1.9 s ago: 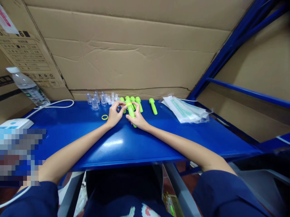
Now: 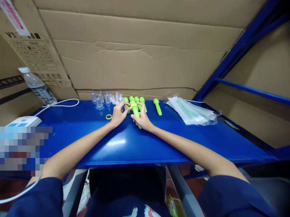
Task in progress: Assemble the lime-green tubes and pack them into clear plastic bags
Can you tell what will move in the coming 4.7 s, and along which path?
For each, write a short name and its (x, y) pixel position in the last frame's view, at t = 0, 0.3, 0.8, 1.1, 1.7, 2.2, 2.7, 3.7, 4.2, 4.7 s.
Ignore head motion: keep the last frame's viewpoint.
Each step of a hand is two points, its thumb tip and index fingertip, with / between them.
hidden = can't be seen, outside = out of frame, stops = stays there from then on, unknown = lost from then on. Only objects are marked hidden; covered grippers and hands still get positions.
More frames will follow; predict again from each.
right hand: (130, 115)/(135, 105) (131, 115)/(135, 104) (132, 114)/(136, 103) (131, 114)/(136, 105) (132, 113)/(133, 105) (131, 113)/(137, 103) (134, 108)/(132, 104) stops

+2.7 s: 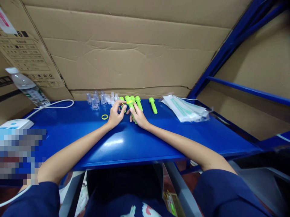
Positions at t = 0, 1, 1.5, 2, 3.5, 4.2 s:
lime-green tube with round head: (132, 110) (133, 110) (132, 110) (133, 111) (143, 103) (143, 103)
small yellow ring: (105, 117) (105, 117) (105, 117) (105, 117) (109, 113) (115, 105)
left hand: (126, 106)/(126, 104) (124, 108)/(128, 105) (124, 108)/(128, 104) (124, 108)/(130, 106) (109, 114)/(108, 113) (116, 104)/(116, 100)
right hand: (129, 108)/(128, 104) (129, 109)/(132, 103) (130, 108)/(131, 105) (130, 108)/(131, 103) (146, 102)/(145, 102) (150, 102)/(153, 93)

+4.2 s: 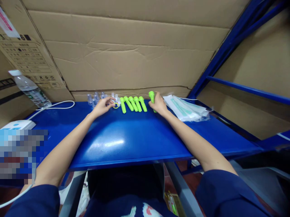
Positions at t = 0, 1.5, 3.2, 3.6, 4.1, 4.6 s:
lime-green tube with round head: (153, 101) (128, 113) (136, 115) stops
small yellow ring: (116, 105) (122, 108) (131, 107) (131, 107) (133, 106) (135, 106)
left hand: (116, 105)/(116, 101) (122, 107)/(124, 105) (130, 116)/(132, 104) (130, 118)/(133, 104) (130, 117)/(133, 102) (132, 119)/(135, 102)
right hand: (150, 102)/(153, 93) (130, 118)/(125, 108) unknown

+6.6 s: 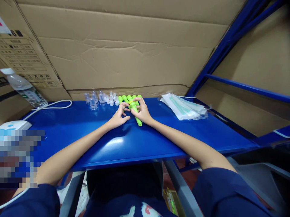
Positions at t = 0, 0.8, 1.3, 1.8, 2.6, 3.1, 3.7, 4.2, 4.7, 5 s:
left hand: (130, 118)/(130, 107) (129, 117)/(130, 105) (129, 116)/(129, 105) (128, 115)/(129, 105) (127, 116)/(132, 105) (127, 115)/(131, 105) (129, 108)/(126, 105) stops
right hand: (131, 110)/(133, 102) (131, 110)/(134, 103) (130, 110)/(134, 103) (130, 111)/(133, 104) (130, 110)/(135, 103) (129, 108)/(135, 104) (129, 109)/(132, 105) (126, 114)/(132, 106) (126, 112)/(131, 106) (127, 111)/(134, 106)

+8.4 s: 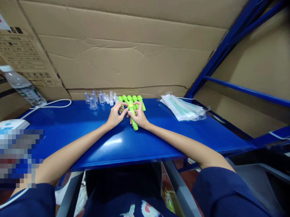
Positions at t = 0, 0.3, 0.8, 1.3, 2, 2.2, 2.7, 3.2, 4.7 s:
left hand: (128, 109)/(128, 107) (128, 109)/(127, 107) (128, 109)/(128, 107) (128, 110)/(130, 106) (127, 112)/(129, 106) (127, 112)/(128, 106) (126, 112)/(129, 105) (128, 113)/(131, 104) (123, 113)/(130, 109)
right hand: (126, 112)/(132, 107) (126, 113)/(132, 107) (126, 112)/(130, 105) (127, 110)/(134, 104) (127, 110)/(131, 105) (127, 110)/(131, 105) (131, 105)/(130, 105) (133, 103)/(131, 108) (130, 112)/(132, 100)

